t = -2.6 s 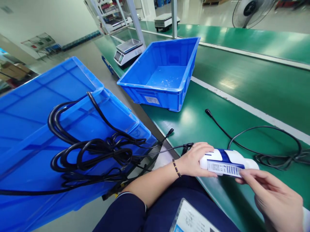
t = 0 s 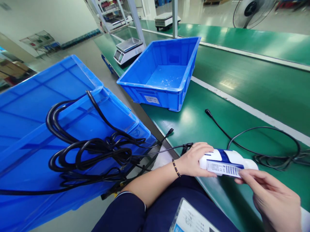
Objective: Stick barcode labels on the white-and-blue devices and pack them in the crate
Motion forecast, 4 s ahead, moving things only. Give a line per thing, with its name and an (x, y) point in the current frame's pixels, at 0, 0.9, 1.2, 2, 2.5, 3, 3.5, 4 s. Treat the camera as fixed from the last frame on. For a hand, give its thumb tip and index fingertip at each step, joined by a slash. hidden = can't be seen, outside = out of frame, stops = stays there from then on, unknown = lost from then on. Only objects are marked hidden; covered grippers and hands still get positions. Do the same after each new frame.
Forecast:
barcode label: (223, 169) (223, 168) (223, 169) (223, 169) (225, 170) (228, 168) (219, 167) (219, 161)
left hand: (219, 181)/(217, 152) (220, 180)/(216, 152) (217, 178)/(217, 152) (217, 172)/(216, 152) (217, 181)/(217, 152) unknown
right hand: (240, 172)/(243, 172) (240, 173)/(243, 173) (239, 174)/(242, 172) (240, 172)/(242, 173) (245, 180)/(249, 176) (182, 165)/(184, 149) (230, 162)/(230, 144) (237, 175)/(235, 151)

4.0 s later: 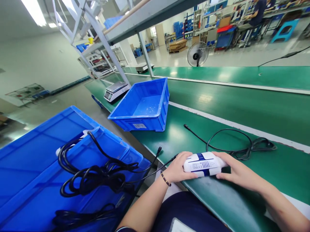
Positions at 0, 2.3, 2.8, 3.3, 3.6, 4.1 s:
partly used barcode label sheet: (308, 225) (308, 225) (308, 225) (308, 225) (307, 224) outside

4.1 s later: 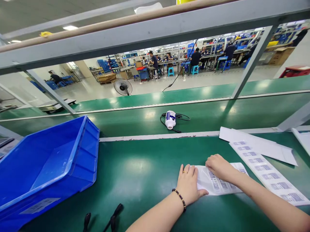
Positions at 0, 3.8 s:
white-and-blue device with black cord: (170, 119) (142, 195)
barcode label: (213, 179) (154, 167)
partly used barcode label sheet: (218, 179) (212, 183)
left hand: (211, 194)/(199, 169) (136, 207)/(134, 193)
right hand: (210, 165)/(210, 172) (167, 167)/(163, 167)

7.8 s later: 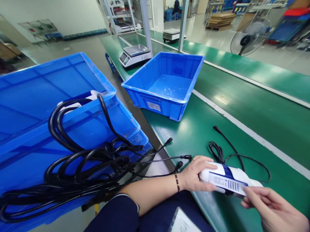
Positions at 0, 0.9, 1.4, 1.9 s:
barcode label: (228, 184) (229, 185) (228, 183) (237, 185)
left hand: (219, 193)/(217, 169) (215, 183)/(217, 169) (214, 182)/(216, 168) unknown
right hand: (243, 189)/(247, 190) (244, 191)/(245, 189) (246, 191)/(245, 190) (193, 163)/(192, 151)

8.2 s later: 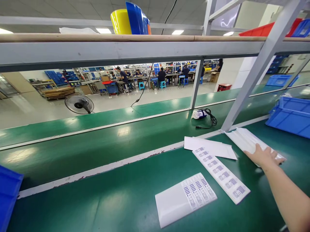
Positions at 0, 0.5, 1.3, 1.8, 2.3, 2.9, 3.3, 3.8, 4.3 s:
white-and-blue device with black cord: (200, 114) (200, 114) (200, 114) (200, 114) (200, 114) (200, 114) (200, 114) (200, 114) (147, 130)
barcode label: (188, 194) (188, 194) (188, 194) (188, 194) (191, 190) (176, 145) (149, 145) (171, 116) (143, 90)
partly used barcode label sheet: (186, 199) (186, 199) (192, 195) (190, 194) (183, 194) (182, 202) stops
right hand: (246, 147)/(258, 145) (229, 147)/(229, 144) (187, 196)/(178, 178) (187, 183)/(180, 182) (198, 187)/(195, 192) (182, 184)/(181, 156) (157, 169)/(155, 149) (160, 127)/(172, 118) (145, 118)/(153, 97)

